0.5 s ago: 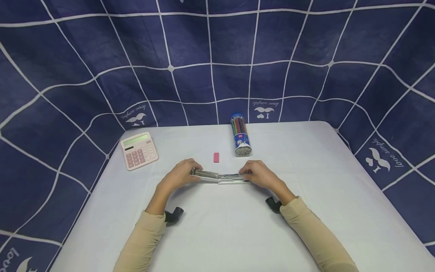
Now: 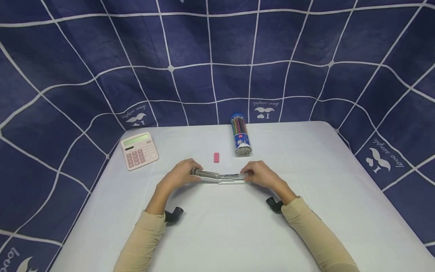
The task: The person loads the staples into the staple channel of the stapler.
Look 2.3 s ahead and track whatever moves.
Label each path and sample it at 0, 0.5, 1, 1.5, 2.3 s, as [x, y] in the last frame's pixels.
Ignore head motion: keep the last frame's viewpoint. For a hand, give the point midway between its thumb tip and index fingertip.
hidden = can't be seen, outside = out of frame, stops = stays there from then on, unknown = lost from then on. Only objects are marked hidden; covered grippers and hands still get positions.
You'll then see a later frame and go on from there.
white and metal stapler: [220, 178] [220, 178] [221, 177] [229, 175] [236, 175]
left hand: [198, 177] [191, 176] [199, 170] [225, 165] [239, 169]

